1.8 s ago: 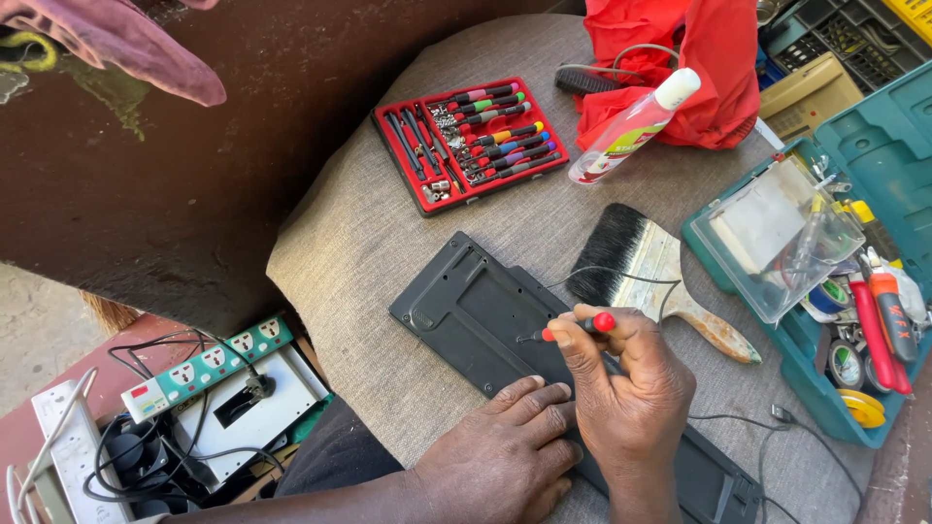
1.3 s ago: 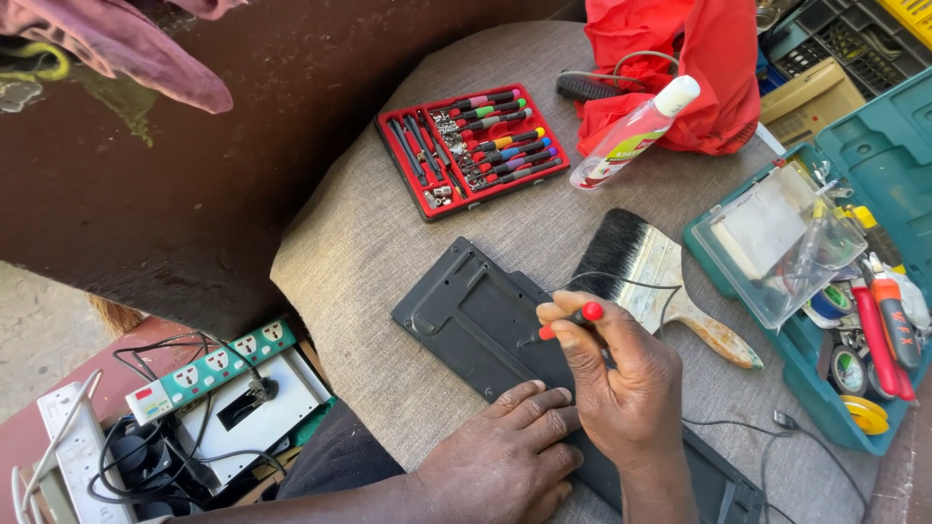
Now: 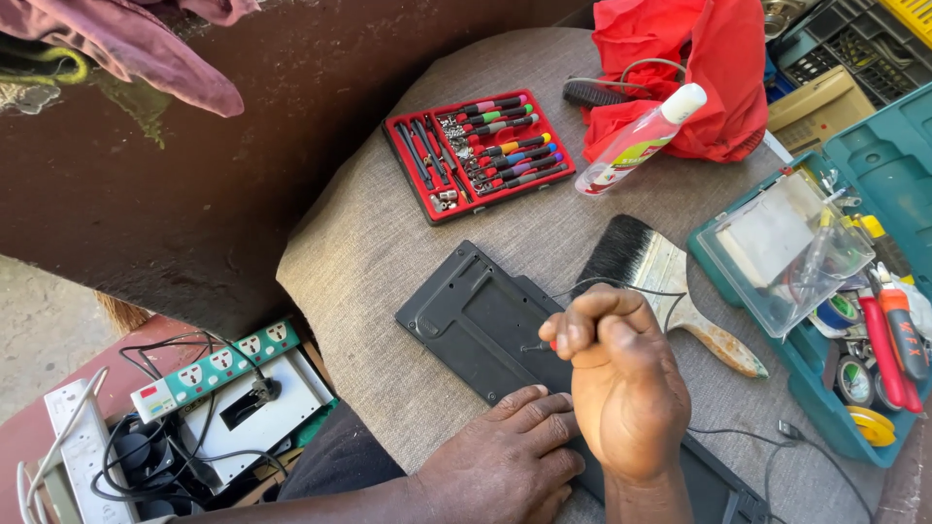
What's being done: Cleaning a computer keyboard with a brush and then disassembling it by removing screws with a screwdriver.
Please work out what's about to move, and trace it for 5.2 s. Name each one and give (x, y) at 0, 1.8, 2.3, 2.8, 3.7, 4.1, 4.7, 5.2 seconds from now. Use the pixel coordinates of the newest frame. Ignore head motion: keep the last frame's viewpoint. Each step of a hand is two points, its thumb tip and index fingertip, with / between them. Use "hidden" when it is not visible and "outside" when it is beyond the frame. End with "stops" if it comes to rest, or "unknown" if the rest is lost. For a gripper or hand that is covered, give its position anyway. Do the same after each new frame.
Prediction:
red-capped precision screwdriver: (561, 344) (577, 298) (567, 292) (638, 289) (624, 291) stops
left hand: (569, 488)/(575, 467) (559, 458)/(564, 452) unknown
right hand: (618, 330)/(584, 313) (563, 288)/(555, 303) (537, 300)/(539, 310) (602, 290)/(595, 305) (591, 292)/(598, 329) stops

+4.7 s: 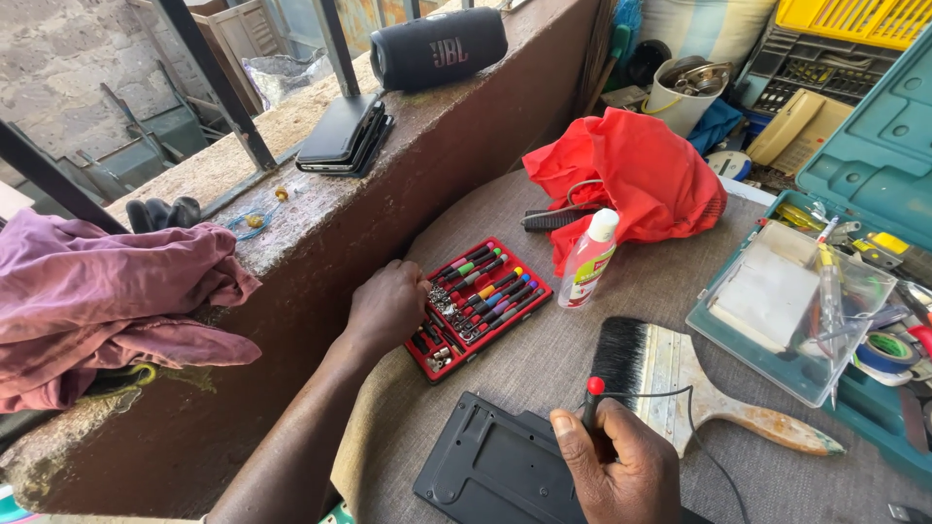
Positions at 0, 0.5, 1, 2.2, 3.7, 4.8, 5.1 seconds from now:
red-capped precision screwdriver: (590, 409) (592, 411) (594, 413) (495, 280) (481, 296) stops
yellow-capped precision screwdriver: (492, 288) (492, 288) (492, 288) (411, 296) (544, 411) (588, 454) (582, 455)
left hand: (425, 281)/(417, 298) (442, 307)/(432, 324) (448, 312)/(439, 318) (344, 352)/(336, 351) (460, 462)/(458, 458) (440, 488)/(449, 488) (440, 491)/(450, 489)
right hand: (560, 418)/(593, 456) (562, 417)/(594, 458) (570, 409)/(571, 404) (481, 268)/(511, 255) (526, 424)/(523, 386) (547, 465)/(563, 459) (538, 465)/(557, 459)

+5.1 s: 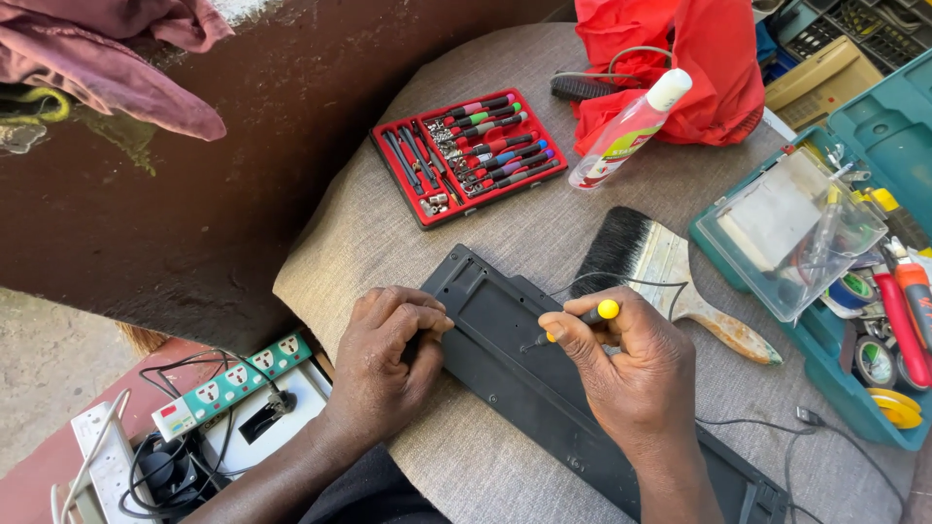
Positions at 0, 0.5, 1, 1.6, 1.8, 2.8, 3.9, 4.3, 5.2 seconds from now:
left hand: (431, 330)/(445, 328) (430, 330)/(446, 329) (429, 329)/(445, 328) (427, 331)/(445, 329) (425, 332)/(444, 329) (583, 324)/(581, 312) (575, 329)/(579, 329) (600, 348)/(566, 317) (594, 341)/(596, 322)
right hand: (550, 319)/(569, 316) (554, 339)/(556, 321) (543, 335)/(565, 306) (551, 346)/(542, 320) (552, 338)/(543, 314) (534, 336)/(564, 330) (558, 331)/(544, 324) (535, 339)/(544, 339) (547, 329)/(540, 334)

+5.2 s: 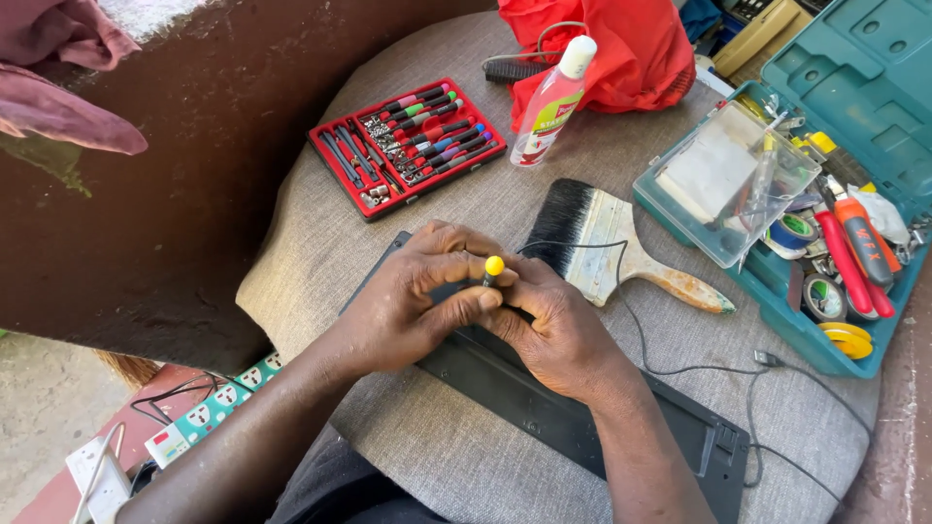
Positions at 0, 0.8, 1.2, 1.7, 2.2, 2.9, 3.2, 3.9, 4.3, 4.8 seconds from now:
yellow-capped precision screwdriver: (489, 278) (483, 285) (498, 280) (495, 287) (510, 293) (500, 284) (504, 286) (513, 292) (542, 283) (638, 256)
left hand: (507, 299)/(514, 283) (504, 306)/(499, 289) (525, 299)/(486, 284) (453, 281)/(467, 268) (478, 329)/(471, 323) (474, 327)/(454, 326) (472, 325)/(456, 322) (481, 327)/(463, 327) (487, 321)/(467, 323) (483, 240)/(482, 249)
right hand: (477, 299)/(477, 306) (467, 304)/(473, 293) (473, 299)/(496, 304) (483, 303)/(463, 280) (506, 316)/(485, 297) (499, 297)/(496, 237) (485, 294)/(473, 260) (519, 290)/(504, 254) (556, 283)/(560, 223) (662, 255)/(695, 211)

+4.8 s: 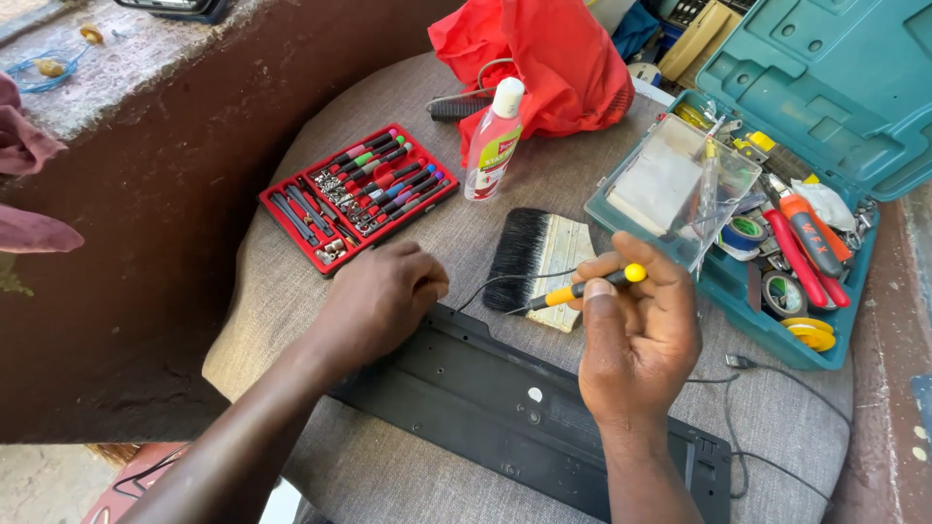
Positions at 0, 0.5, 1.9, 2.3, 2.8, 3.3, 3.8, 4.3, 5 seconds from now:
yellow-capped precision screwdriver: (577, 290) (554, 285) (478, 293) (478, 290) (474, 290) (477, 290) (475, 284) (459, 290) (472, 274)
left hand: (436, 283)/(438, 291) (437, 229)/(446, 232) (498, 478)/(504, 424) stops
right hand: (598, 286)/(622, 241) (560, 282)/(580, 234) (468, 286)/(482, 280) (467, 283)/(485, 274) (460, 280)/(485, 274) (469, 283)/(489, 273) (459, 271)/(492, 266) (448, 285)/(458, 279) (452, 272)/(467, 241)

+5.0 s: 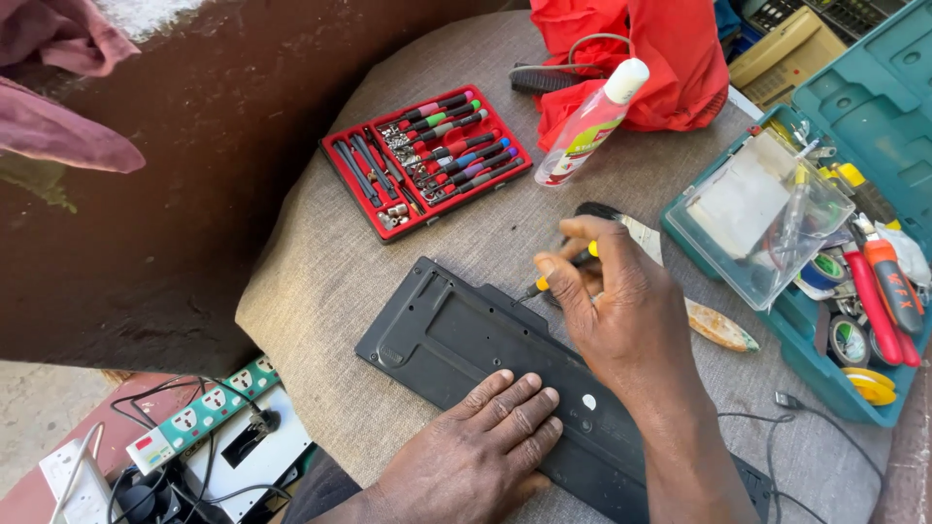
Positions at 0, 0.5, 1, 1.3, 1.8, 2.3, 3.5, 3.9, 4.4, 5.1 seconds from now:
yellow-capped precision screwdriver: (565, 269) (539, 276) (547, 273) (555, 267) (558, 257) (554, 258) (567, 255) (598, 245) (630, 237) (642, 238)
left hand: (553, 481)/(558, 424) (552, 481)/(558, 422) (539, 414)/(549, 373) (548, 276)/(571, 249) (581, 270)/(561, 253) (563, 279)/(572, 246) (561, 266)/(536, 264) (518, 301)/(500, 301) (514, 305)/(495, 297) (524, 237)/(504, 229)
right hand: (545, 263)/(565, 231) (535, 282)/(525, 217) (539, 287)/(535, 269) (533, 291)/(527, 266) (520, 289)/(544, 301) (532, 289)/(559, 206) (548, 280)/(545, 235) (580, 267)/(582, 228) (604, 261)/(617, 227) (615, 258)/(629, 225)

